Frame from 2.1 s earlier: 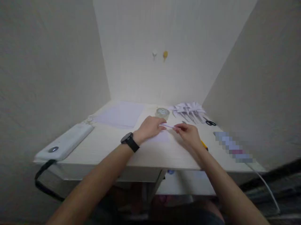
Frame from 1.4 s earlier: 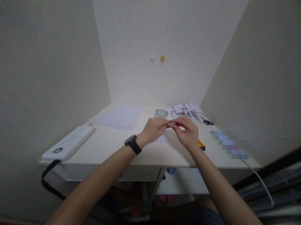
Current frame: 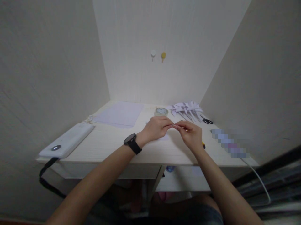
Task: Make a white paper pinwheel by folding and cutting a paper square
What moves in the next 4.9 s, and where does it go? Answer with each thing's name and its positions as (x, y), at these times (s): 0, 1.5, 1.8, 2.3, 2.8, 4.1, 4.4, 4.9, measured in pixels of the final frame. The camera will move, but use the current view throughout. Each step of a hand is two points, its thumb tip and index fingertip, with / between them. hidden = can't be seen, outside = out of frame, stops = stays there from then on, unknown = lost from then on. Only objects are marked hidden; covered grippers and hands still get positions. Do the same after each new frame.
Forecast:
thin rolled white paper stick: (171, 125) (157, 129) (158, 129) (158, 129) (157, 127) (155, 128) (156, 130) (153, 131)
left hand: (172, 125)/(174, 127) (165, 134)/(165, 137) (166, 134)/(167, 135) (165, 134)/(165, 135) (164, 131)/(164, 133) (164, 130)/(163, 131) (162, 132)/(161, 135) (161, 131)/(161, 133)
right hand: (175, 125)/(174, 127) (169, 136)/(170, 140) (170, 136)/(171, 141) (170, 136)/(171, 141) (171, 136)/(171, 140) (167, 132)/(165, 132) (167, 134)/(166, 138) (169, 134)/(169, 140)

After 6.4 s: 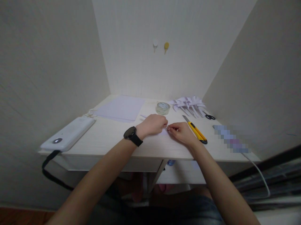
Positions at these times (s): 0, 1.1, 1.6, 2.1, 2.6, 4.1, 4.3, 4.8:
thin rolled white paper stick: (155, 122) (160, 124) (160, 127) (160, 125) (165, 124) (167, 122) (168, 120) (172, 117)
left hand: (164, 125)/(164, 127) (165, 126)/(164, 127) (165, 125)/(165, 128) (172, 119)/(172, 121) (173, 117)/(176, 115) (173, 114)/(175, 113) (172, 113)/(175, 112) (173, 117)/(176, 118)
right hand: (170, 130)/(167, 134) (170, 126)/(170, 130) (170, 126)/(170, 129) (173, 115)/(174, 117) (174, 110)/(172, 110) (173, 112)/(171, 110) (173, 112)/(172, 109) (177, 114)/(175, 112)

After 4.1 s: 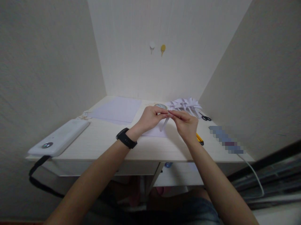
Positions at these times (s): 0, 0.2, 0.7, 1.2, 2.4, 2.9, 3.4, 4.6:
thin rolled white paper stick: (165, 124) (165, 123) (169, 119) (163, 124) (161, 137) (160, 137) (160, 138) (157, 134)
yellow utility knife: (195, 134) (195, 134) (195, 134) (195, 134) (197, 119) (202, 118) (203, 118) (191, 126)
left hand: (170, 116)/(172, 115) (170, 115)/(172, 114) (170, 119)/(173, 120) (169, 123)/(167, 126) (169, 138)/(171, 139) (159, 131)/(161, 131) (165, 140)/(167, 140) (167, 139)/(167, 141)
right hand: (171, 114)/(168, 112) (171, 114)/(169, 111) (174, 116)/(172, 114) (201, 121)/(202, 120) (192, 127)/(192, 121) (195, 124)/(195, 119) (195, 124)/(196, 118) (170, 138)/(173, 130)

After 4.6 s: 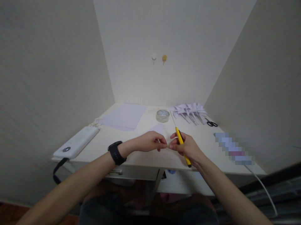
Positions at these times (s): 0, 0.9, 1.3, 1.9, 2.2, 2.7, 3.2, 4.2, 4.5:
thin rolled white paper stick: (156, 142) (155, 147) (152, 148) (152, 148) (152, 148) (150, 147) (147, 148) stops
yellow utility knife: (181, 140) (178, 144) (181, 143) (183, 132) (191, 136) (195, 143) (194, 149) (189, 151) (190, 150)
left hand: (166, 147)/(166, 149) (160, 150)/(161, 150) (153, 131)/(155, 132) (165, 136)/(164, 139) (173, 138)/(172, 139) (159, 153)/(164, 149) (155, 152)/(163, 152) (151, 151)/(161, 153) (151, 152)/(161, 154)
right hand: (168, 147)/(172, 138) (168, 143)/(171, 143) (182, 148)/(181, 143) (183, 149)/(185, 148) (180, 134)/(176, 131) (187, 137)/(187, 137) (177, 147)/(180, 144) (172, 149)/(175, 147) (172, 149)/(174, 148)

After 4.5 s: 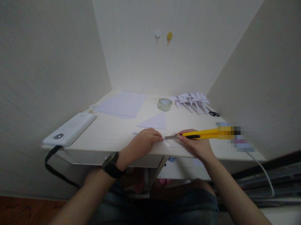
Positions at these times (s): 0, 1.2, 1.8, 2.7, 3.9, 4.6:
thin rolled white paper stick: (149, 136) (150, 134) (151, 133) (155, 136) stops
left hand: (153, 139)/(164, 141) (160, 138)/(160, 139) (160, 138)/(160, 139) (163, 138)/(159, 140) (160, 140)/(160, 141) (160, 139)/(160, 141)

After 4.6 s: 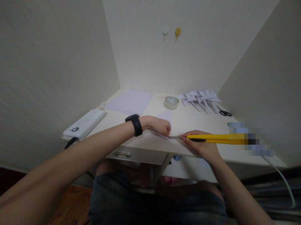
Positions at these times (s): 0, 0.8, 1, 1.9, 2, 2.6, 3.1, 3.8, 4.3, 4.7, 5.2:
yellow utility knife: (212, 139) (212, 137) (212, 137) (217, 158) (218, 159) (222, 164) (226, 158) (222, 160) (219, 173) (221, 168) (225, 161)
right hand: (181, 137)/(183, 138) (181, 137)/(183, 137) (181, 136)/(182, 137) (182, 137)/(182, 139) (182, 137)/(182, 139) (182, 149)/(180, 146) (186, 141)/(186, 139) (184, 143)/(183, 142) (184, 143)/(183, 142) (184, 150)/(179, 146) (184, 149)/(182, 145)

